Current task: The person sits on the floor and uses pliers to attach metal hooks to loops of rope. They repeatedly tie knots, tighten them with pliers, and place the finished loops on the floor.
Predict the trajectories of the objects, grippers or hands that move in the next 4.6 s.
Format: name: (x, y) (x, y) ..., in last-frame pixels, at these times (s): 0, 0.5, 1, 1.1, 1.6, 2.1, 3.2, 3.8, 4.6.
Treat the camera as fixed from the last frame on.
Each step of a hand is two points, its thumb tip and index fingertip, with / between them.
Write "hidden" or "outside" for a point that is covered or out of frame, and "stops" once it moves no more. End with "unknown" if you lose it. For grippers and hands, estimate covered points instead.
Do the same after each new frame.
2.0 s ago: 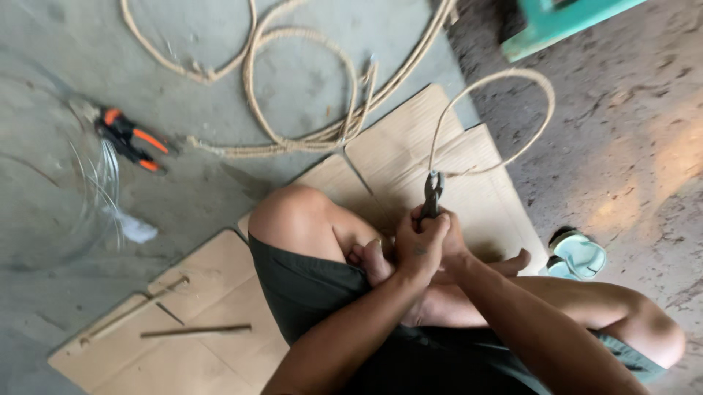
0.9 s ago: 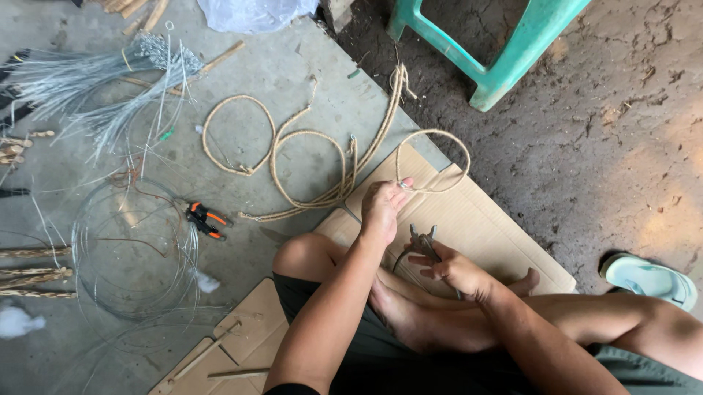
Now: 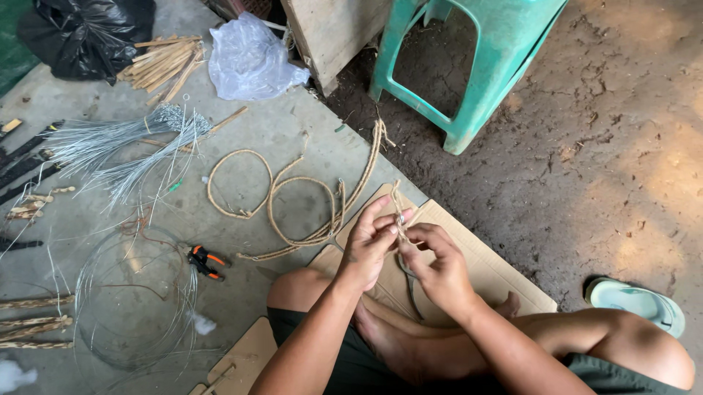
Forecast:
grey metal pliers: (411, 287) (411, 287) (411, 287) (411, 287) (411, 287) (416, 272) (424, 259) (420, 264) (414, 267)
jute rope loop with metal fastener: (400, 217) (406, 230) (388, 238) (396, 247) (384, 240) (370, 248) (335, 233) (340, 245) (342, 253)
left hand: (392, 227)/(389, 200) (401, 238)/(406, 224) (400, 244)/(399, 244) (404, 246)/(400, 249) (378, 223)/(375, 220) (364, 218)/(375, 225) (395, 247)/(395, 226) (403, 253)/(406, 236) (400, 258)/(407, 251)
right hand: (410, 248)/(410, 237) (415, 244)/(415, 241) (405, 257)/(397, 240) (406, 251)/(401, 243) (430, 217)/(428, 218) (427, 294)/(432, 279) (430, 290)/(413, 249) (429, 292)/(418, 282) (429, 292)/(417, 279)

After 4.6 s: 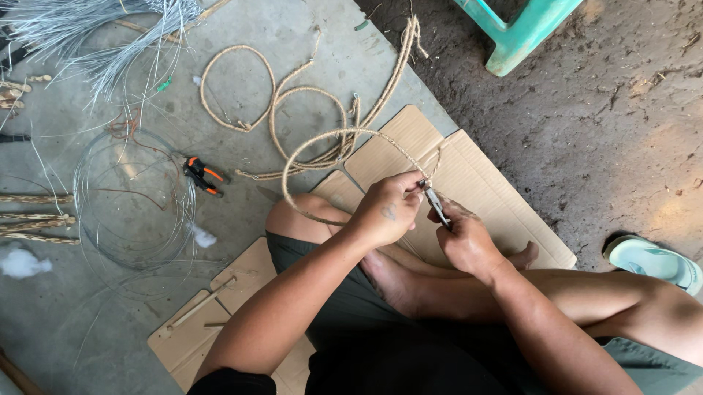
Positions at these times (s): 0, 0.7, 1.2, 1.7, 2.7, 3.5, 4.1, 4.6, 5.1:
grey metal pliers: (437, 207) (435, 205) (436, 205) (435, 207) (489, 230) (470, 217) (458, 209) (456, 210) (455, 216)
jute rope loop with metal fastener: (351, 178) (352, 178) (351, 176) (353, 181) (381, 209) (368, 227) (358, 204) (358, 204) (361, 198)
left hand: (420, 193)/(430, 185) (419, 192)/(427, 177) (419, 193)/(423, 172) (420, 194)/(427, 177) (468, 242)/(485, 207) (451, 225)/(468, 195) (438, 213)/(450, 186) stops
right hand: (444, 230)/(433, 215) (443, 229)/(434, 219) (440, 231)/(431, 227) (440, 230)/(432, 227) (442, 234)/(444, 194) (438, 217)/(448, 178) (447, 222)/(440, 203) (444, 217)/(439, 206) (448, 221)/(446, 213)

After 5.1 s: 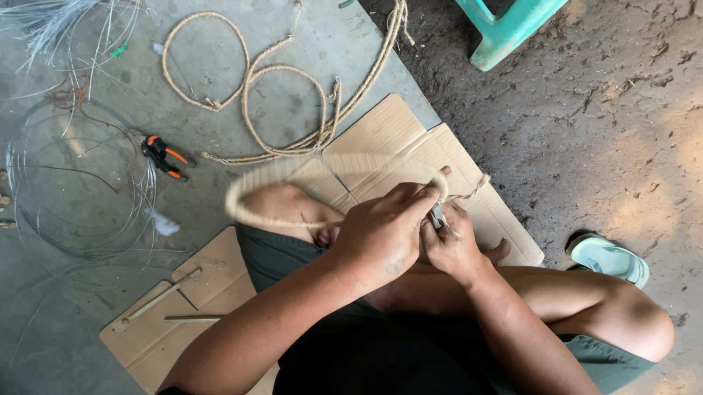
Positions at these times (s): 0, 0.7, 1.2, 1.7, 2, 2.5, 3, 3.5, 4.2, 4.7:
grey metal pliers: (437, 217) (446, 226) (446, 232) (447, 226) (445, 224) (445, 224) (447, 184) (443, 181) (447, 180) (449, 182)
jute rope loop with metal fastener: (335, 192) (340, 211) (343, 221) (339, 218) (337, 213) (335, 214) (387, 105) (399, 106) (399, 110) (404, 114)
left hand: (417, 218)/(438, 183) (419, 237)/(446, 203) (421, 233)/(461, 192) (416, 234)/(454, 196) (417, 232)/(455, 189) (421, 228)/(455, 185) (471, 224)/(435, 185) (457, 217)/(447, 197) (455, 211)/(447, 185) (455, 208)/(443, 180)
right hand: (423, 216)/(421, 209) (427, 220)/(416, 185) (421, 217)/(412, 191) (425, 214)/(414, 198) (421, 213)/(420, 206) (412, 215)/(417, 206) (421, 183)/(426, 191) (421, 185)/(427, 196) (429, 182)/(432, 197) (440, 195)/(445, 190)

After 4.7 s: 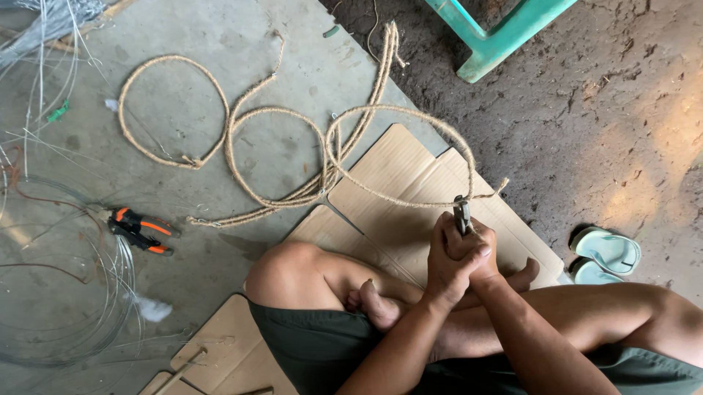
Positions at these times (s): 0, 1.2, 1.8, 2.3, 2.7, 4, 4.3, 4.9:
grey metal pliers: (462, 218) (467, 219) (471, 232) (503, 209) (447, 228) (445, 223) (467, 225) (562, 201)
jute rope loop with metal fastener: (400, 156) (412, 140) (394, 224) (400, 172) (393, 154) (386, 152) (386, 152) (382, 146)
left hand: (486, 250)/(458, 220) (480, 249)/(460, 230) (452, 235)/(436, 236) (399, 228)/(404, 222) (379, 218)/(385, 207) stops
right hand: (451, 231)/(455, 224) (441, 231)/(446, 238) (487, 241)/(494, 225) (491, 224)/(488, 215) (448, 244)/(442, 231) (443, 242)/(438, 236) (471, 244)/(470, 234) (530, 228)/(563, 169)

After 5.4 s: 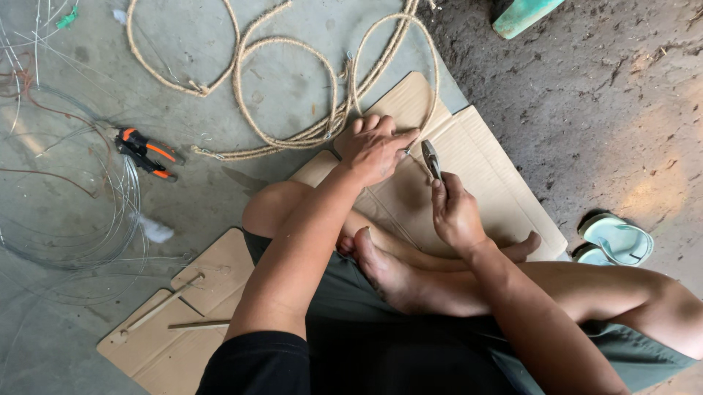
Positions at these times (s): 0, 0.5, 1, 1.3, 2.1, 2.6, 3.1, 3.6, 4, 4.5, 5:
grey metal pliers: (434, 167) (429, 160) (437, 155) (436, 159) (428, 147) (434, 152) (464, 131) (479, 137) (502, 162) stops
jute rope loop with metal fastener: (395, 79) (373, 80) (376, 81) (379, 83) (376, 78) (380, 81) (375, 84) (371, 80) (440, 111) (464, 156) (341, 113)
curved jute rope with metal hook: (255, 128) (255, 128) (255, 128) (255, 128) (255, 128) (255, 128) (255, 128) (253, 119) (283, 143) (352, 178) (258, 157)
left hand: (398, 154)/(418, 132) (404, 152)/(425, 112) (407, 161)/(425, 120) (410, 160)/(429, 120) (404, 163)/(426, 120) (406, 162)/(426, 121) (407, 158)/(425, 117) (388, 145)/(405, 132) (436, 125)/(443, 113) (451, 163)/(455, 144) (299, 71)/(297, 62)
right hand: (437, 180)/(437, 175) (435, 179)/(437, 163) (446, 178)/(448, 160) (451, 180)/(449, 159) (440, 173)/(438, 149) (445, 174)/(444, 152) (460, 160)/(467, 140) (466, 168)/(492, 137) (480, 165)/(501, 136) (480, 147)/(470, 136) (391, 163)/(389, 145)

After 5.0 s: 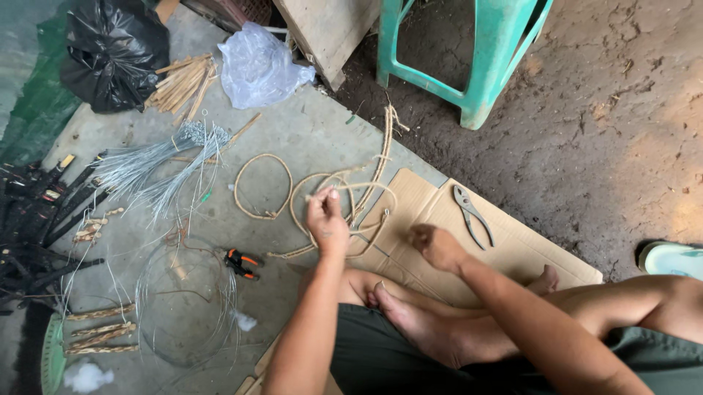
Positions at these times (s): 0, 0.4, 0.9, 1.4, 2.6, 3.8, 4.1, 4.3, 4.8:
jute rope loop with metal fastener: (360, 208) (346, 185) (410, 228) (422, 238) (451, 242) (433, 246) (430, 251) (433, 254) (429, 243)
left hand: (330, 191)/(329, 187) (332, 184)/(330, 180) (411, 219)/(414, 216) (413, 228)/(421, 212) (443, 241)/(442, 223) (416, 255)/(412, 258) (415, 253)/(411, 257) (420, 256)/(415, 259) (423, 245)/(422, 237)
right hand: (411, 239)/(411, 228) (388, 232)/(389, 227) (435, 217)/(431, 202) (432, 240)/(431, 235) (460, 242)/(457, 247) (466, 240)/(469, 244) (461, 241)/(468, 244) (456, 246)/(462, 251) (443, 244)/(441, 241)

